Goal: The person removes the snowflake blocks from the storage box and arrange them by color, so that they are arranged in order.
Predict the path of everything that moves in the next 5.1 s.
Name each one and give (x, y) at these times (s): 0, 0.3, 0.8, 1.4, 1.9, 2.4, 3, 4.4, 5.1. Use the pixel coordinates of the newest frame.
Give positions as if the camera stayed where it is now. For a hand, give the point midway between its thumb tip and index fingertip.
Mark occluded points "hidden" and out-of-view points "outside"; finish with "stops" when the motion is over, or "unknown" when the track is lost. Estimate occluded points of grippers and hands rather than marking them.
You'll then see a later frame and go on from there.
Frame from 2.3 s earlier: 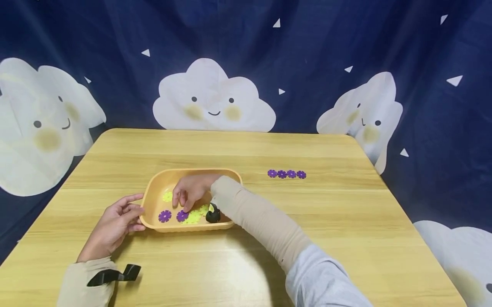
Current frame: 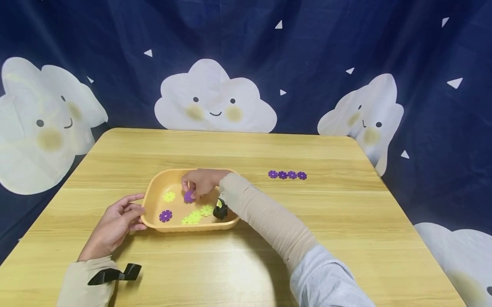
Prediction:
purple snowflake block: (189, 197) (191, 193) (197, 184) (211, 176) (231, 169) (249, 165) (267, 167) (298, 170) (309, 172)
right hand: (188, 196) (188, 193) (193, 184) (209, 175) (228, 170) (247, 166) (266, 167) (297, 171) (308, 173)

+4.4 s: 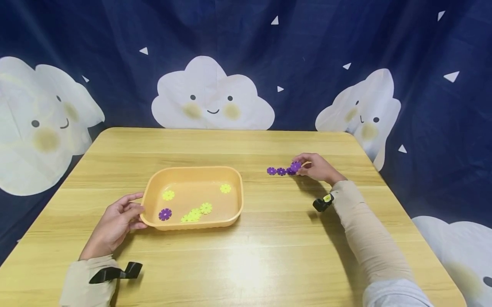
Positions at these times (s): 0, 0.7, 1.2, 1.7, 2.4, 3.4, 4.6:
purple snowflake block: (296, 166) (307, 168) (309, 170) (310, 172) stops
right hand: (295, 167) (306, 169) (309, 170) (309, 173) (308, 173) (274, 160) (220, 168)

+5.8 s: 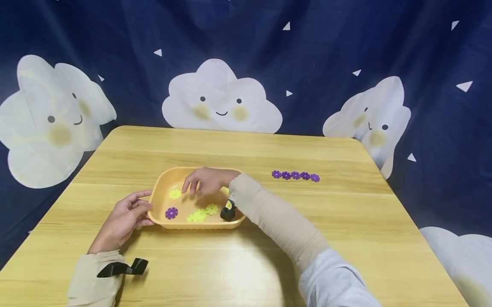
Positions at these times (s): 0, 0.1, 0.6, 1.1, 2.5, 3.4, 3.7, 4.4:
purple snowflake block: (171, 213) (171, 213) (171, 213) (171, 214) (179, 209) (181, 201) (184, 196) (193, 183)
right hand: (188, 195) (185, 197) (175, 206) (177, 207) (177, 208) (181, 201) (181, 196) (189, 185)

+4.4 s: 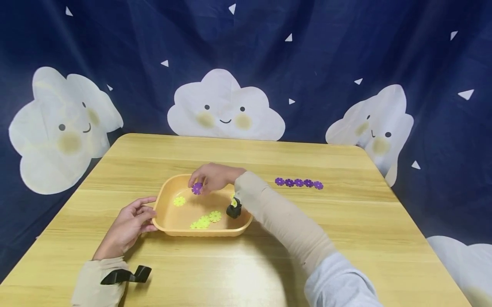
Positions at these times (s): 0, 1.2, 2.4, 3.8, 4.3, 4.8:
purple snowflake block: (198, 188) (245, 169) (287, 172) (325, 181) (329, 183) (329, 186)
right hand: (193, 191) (243, 171) (284, 174) (324, 183) (328, 185) (327, 188)

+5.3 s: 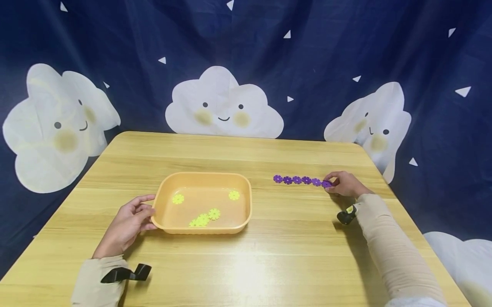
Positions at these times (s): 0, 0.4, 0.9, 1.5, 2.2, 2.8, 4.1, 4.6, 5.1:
right hand: (325, 186) (324, 184) (323, 181) (307, 168) (281, 167) (258, 153) (192, 181) (181, 194) (177, 202)

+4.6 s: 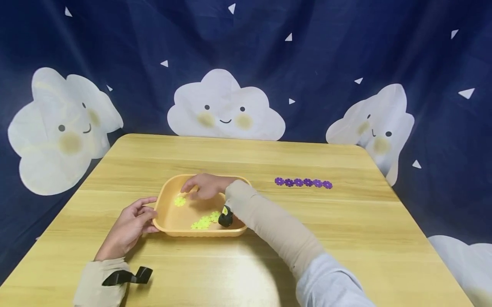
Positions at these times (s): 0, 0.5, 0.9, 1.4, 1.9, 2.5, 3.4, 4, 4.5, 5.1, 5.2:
yellow snowflake block: (180, 201) (180, 203) (185, 205) (184, 205) (185, 207) (189, 204) (198, 189) (214, 181) (232, 176) (254, 176) (257, 176)
right hand: (183, 196) (179, 204) (182, 204) (183, 205) (183, 209) (187, 204) (192, 191) (210, 182) (228, 178) (251, 177) (254, 178)

